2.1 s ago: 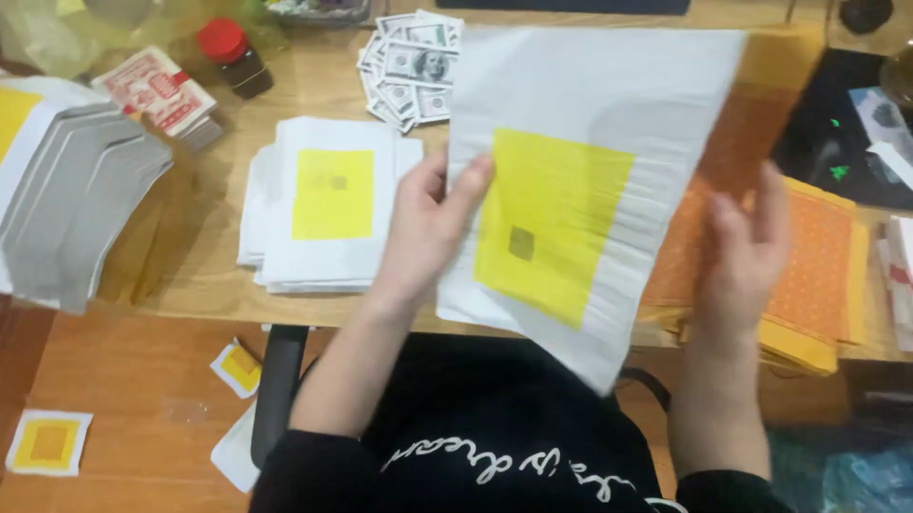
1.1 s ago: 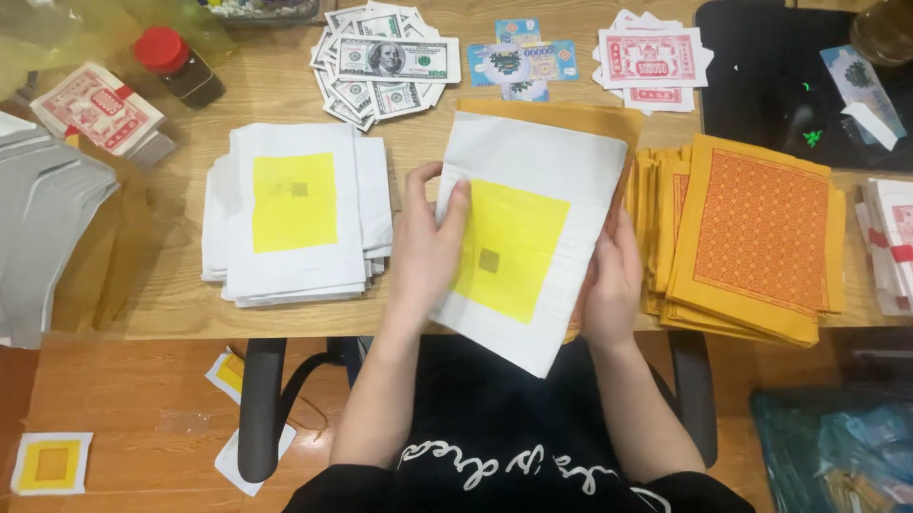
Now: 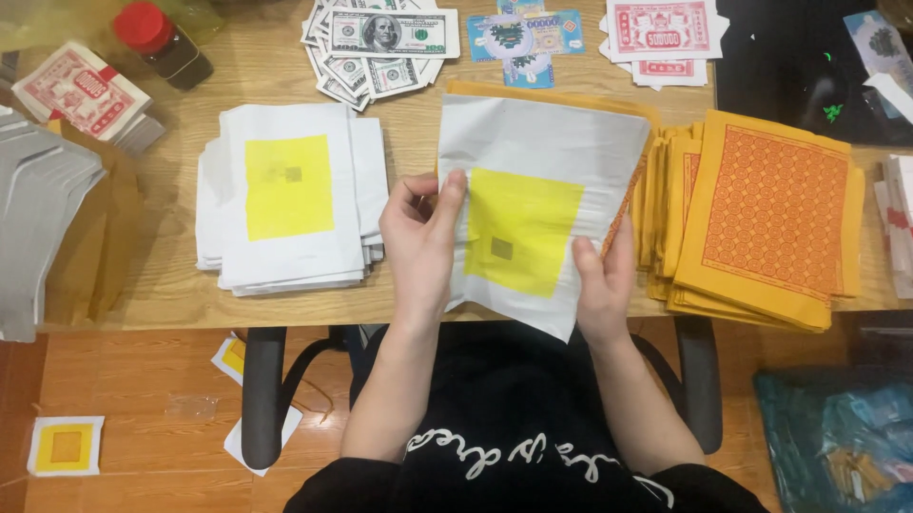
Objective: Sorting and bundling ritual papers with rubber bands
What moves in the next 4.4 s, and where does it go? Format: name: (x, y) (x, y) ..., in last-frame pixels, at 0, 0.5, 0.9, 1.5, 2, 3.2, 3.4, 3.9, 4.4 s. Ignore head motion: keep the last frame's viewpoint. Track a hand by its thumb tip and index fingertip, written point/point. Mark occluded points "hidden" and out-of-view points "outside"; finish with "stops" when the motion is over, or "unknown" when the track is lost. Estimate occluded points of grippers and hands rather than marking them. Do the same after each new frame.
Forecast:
white paper sheaf with yellow square: (534, 214) (533, 277) (567, 320) (568, 350) (556, 297) (423, 167) (419, 180) (344, 179) (315, 169)
orange patterned paper sheaf: (621, 207) (531, 178) (541, 228) (575, 300) (515, 279) (375, 139) (362, 130) (298, 202) (271, 193)
blue ritual banknote: (525, 36) (525, 36) (525, 36) (525, 36) (525, 36) (383, 225) (375, 209) (293, 197) (264, 194)
left hand: (459, 178)/(444, 189) (477, 235)/(483, 207) (503, 293)/(517, 273) (443, 288)/(482, 286) (494, 283)/(524, 263) (379, 211)/(375, 174) (367, 214)/(366, 169) (297, 219)/(296, 187) (271, 213)/(266, 171)
right hand: (581, 242)/(612, 189) (604, 256)/(600, 209) (617, 267)/(576, 235) (657, 266)/(613, 250) (576, 57)/(554, 57) (399, 247)/(366, 255) (386, 218)/(349, 225) (372, 41)/(330, 11) (379, 20)/(386, 29)

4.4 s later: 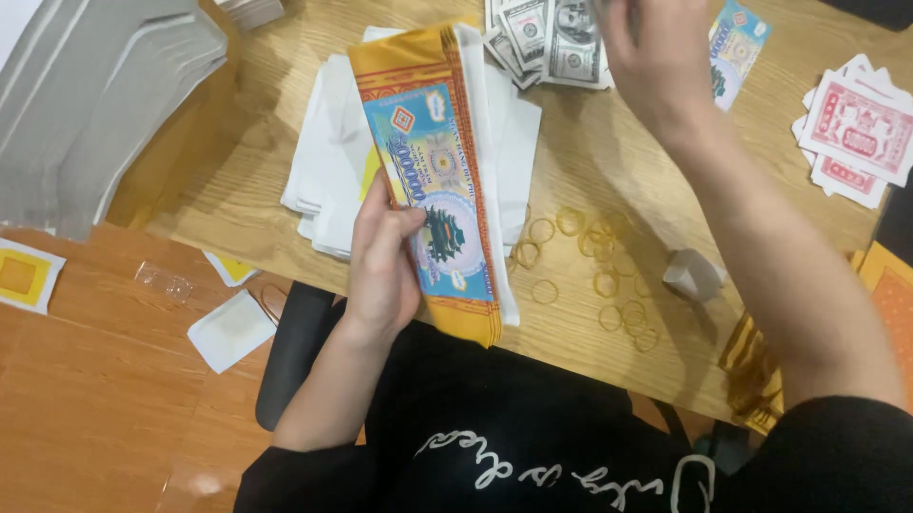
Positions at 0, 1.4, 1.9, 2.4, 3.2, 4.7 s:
white paper sheaf with yellow square: (488, 178) (567, 216) hidden hidden (705, 153) (693, 252)
orange patterned paper sheaf: (425, 185) (512, 217) (701, 261) (674, 235) (677, 232) (631, 335)
blue ritual banknote: (428, 192) (551, 231) (721, 252) (702, 226) (694, 278) (672, 337)
red and white ritual banknote: (860, 128) outside (725, 296) (715, 264) (669, 297) (619, 354)
left hand: (422, 214)/(423, 151) (506, 233)/(505, 174) (683, 261)/(703, 196) (671, 253)/(655, 207) (641, 302)/(621, 243) (622, 331)/(631, 286)
right hand: (615, 15)/(621, 31) outside (764, 290)/(706, 250) (718, 301)/(783, 247) (756, 348)/(773, 246) (651, 327)/(649, 296)

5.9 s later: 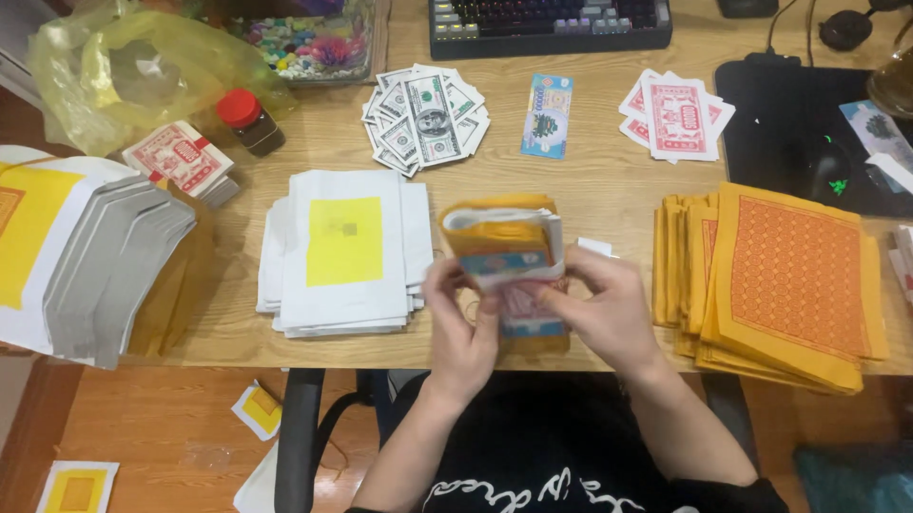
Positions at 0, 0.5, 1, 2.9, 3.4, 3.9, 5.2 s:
white paper sheaf with yellow square: (492, 215) (457, 270) hidden hidden hidden hidden hidden
orange patterned paper sheaf: (506, 271) (479, 258) (586, 231) hidden hidden hidden hidden
blue ritual banknote: (511, 271) (550, 244) (594, 215) hidden hidden hidden hidden
red and white ritual banknote: (524, 296) (511, 248) (576, 264) hidden hidden hidden hidden
left hand: (490, 301)/(473, 254) (492, 295)/(496, 339) (532, 269)/(509, 208) (485, 292)/(492, 257) (372, 252)/(377, 227) (306, 249)/(285, 236) (287, 241)/(270, 231)
right hand: (523, 297)/(529, 268) (530, 256)/(521, 248) (584, 243)/(593, 236) unknown

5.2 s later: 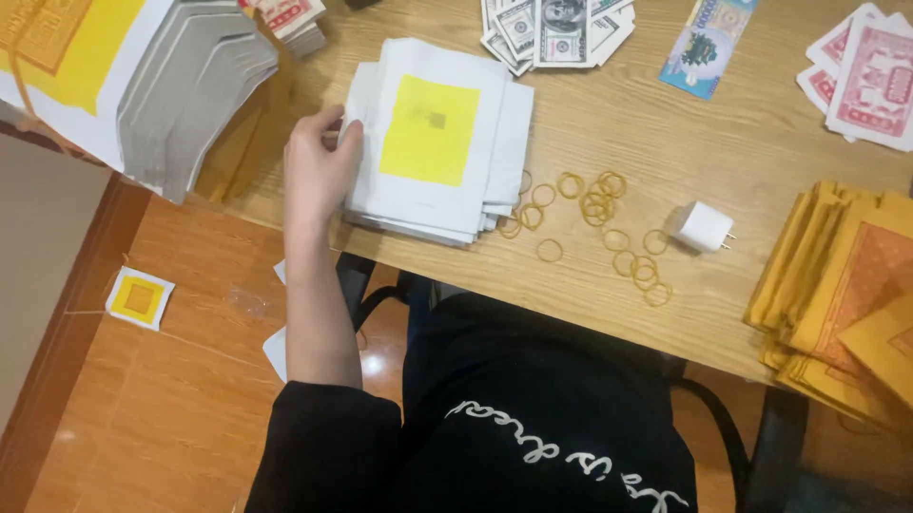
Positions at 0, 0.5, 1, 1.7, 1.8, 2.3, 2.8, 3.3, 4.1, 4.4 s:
white paper sheaf with yellow square: (429, 133) (444, 137) (488, 147) (716, 242) (723, 247) (728, 255) (711, 300) (691, 291) (675, 323) (741, 315)
orange patterned paper sheaf: hidden hidden (894, 297) outside outside outside (838, 238) (877, 254) (774, 288) (830, 276)
left hand: (358, 126)/(342, 109) (404, 135)/(360, 90) (436, 147)/(457, 134) (667, 192)/(648, 208) (672, 196)/(650, 213) (682, 202)/(651, 219) (700, 258)/(703, 243) (752, 265)/(778, 265) (646, 230)/(690, 220) (643, 252)/(691, 205)

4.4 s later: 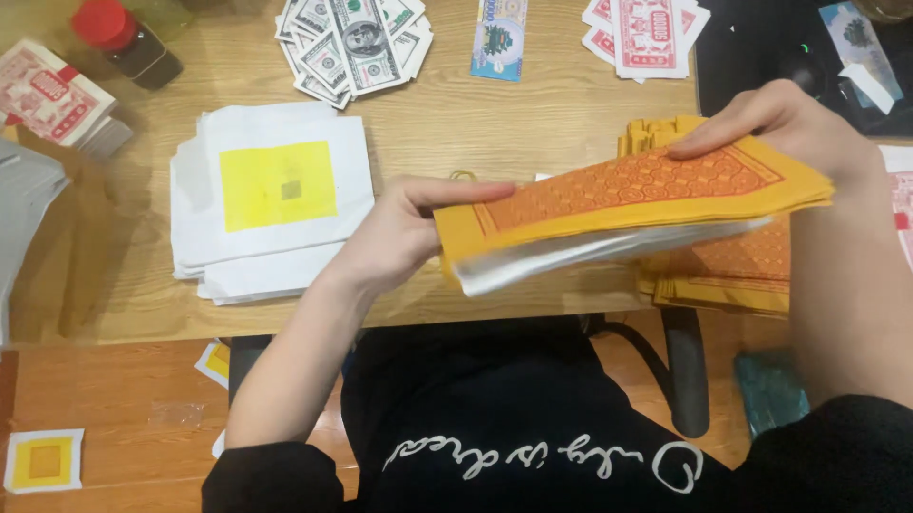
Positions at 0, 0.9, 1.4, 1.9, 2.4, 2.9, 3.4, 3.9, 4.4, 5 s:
white paper sheaf with yellow square: (599, 252) (402, 231) (381, 236) hidden hidden hidden (316, 207) (365, 220) (362, 206) (441, 212)
orange patterned paper sheaf: (628, 200) (325, 202) (289, 197) (297, 183) (268, 179) (216, 182) (225, 179) (261, 184) (268, 179) (378, 159)
blue ritual banknote: (499, 31) (502, 40) (497, 40) (350, 150) (293, 197) (230, 196) (229, 193) (284, 214) (287, 205) (382, 173)
imitation hundred-dollar bill: (364, 38) (364, 38) (364, 38) (364, 38) (364, 38) (351, 47) (245, 94) hidden hidden hidden
red and white ritual banknote: (651, 31) (651, 31) (651, 31) (651, 31) (651, 31) (651, 31) (651, 31) (651, 31) (640, 18) (612, 72)
left hand: (486, 231)/(509, 175) (344, 226)/(335, 192) (302, 219)/(290, 189) (307, 202)/(287, 182) (300, 216)/(287, 190) (234, 214)/(216, 193) (236, 214)/(212, 177) (300, 226)/(281, 200) (294, 222)/(271, 182) (370, 181)/(356, 147)
right hand: (708, 160)/(679, 143) (486, 10)/outside (473, 43)/(496, 24) (348, 102)/(340, 68) (292, 186)/(266, 103) (328, 40)/(352, 15) (263, 31)/(248, 33) (403, 102)/(382, 92) (610, 10)/(653, 3) (618, 17)/outside

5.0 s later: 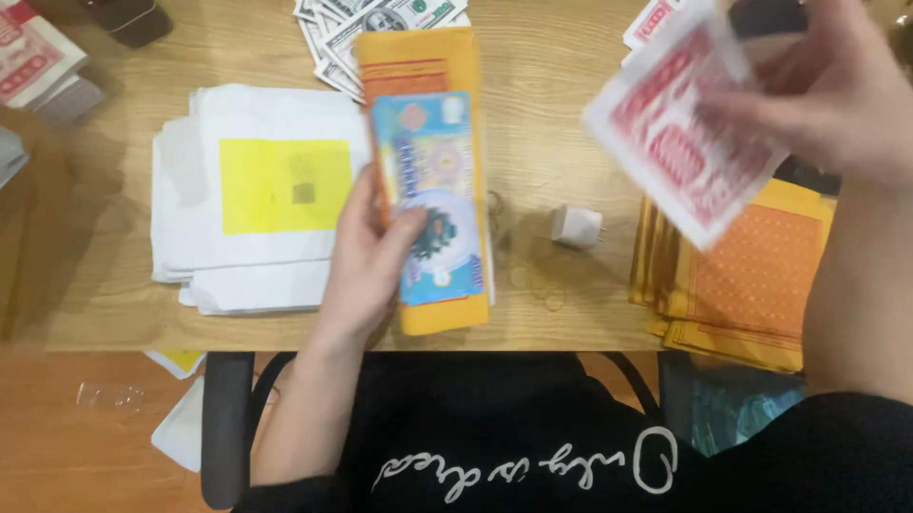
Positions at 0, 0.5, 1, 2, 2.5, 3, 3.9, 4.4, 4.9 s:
white paper sheaf with yellow square: (489, 249) hidden hidden (473, 327) (495, 369) (515, 409) (536, 225) (528, 374) hidden
orange patterned paper sheaf: (425, 182) (525, 209) (524, 221) (362, 234) (524, 286) (504, 304) (535, 246) (547, 324) (675, 196)
blue ritual banknote: (429, 200) (528, 193) (521, 198) (358, 226) (522, 269) (489, 302) hidden hidden (657, 192)
red and white ritual banknote: (688, 125) (593, 260) (539, 256) (408, 273) (536, 308) (507, 329) (609, 284) (582, 255) (633, 250)
left hand: (416, 207)/(399, 164) (504, 226)/(518, 192) (501, 243)/(488, 188) (356, 273)/(336, 230) (512, 290)/(504, 241) (495, 296)/(504, 256) (610, 316)/(593, 292) (525, 510)/(565, 409) (574, 294)/(543, 199)
right hand: (710, 71)/outside (581, 234)/(543, 227) (568, 239)/(583, 216) (542, 247)/(551, 246) (539, 289)/(553, 270) (556, 309)/(534, 296) (609, 285)/(610, 276) (590, 306)/(600, 287) (644, 240)/(659, 213)

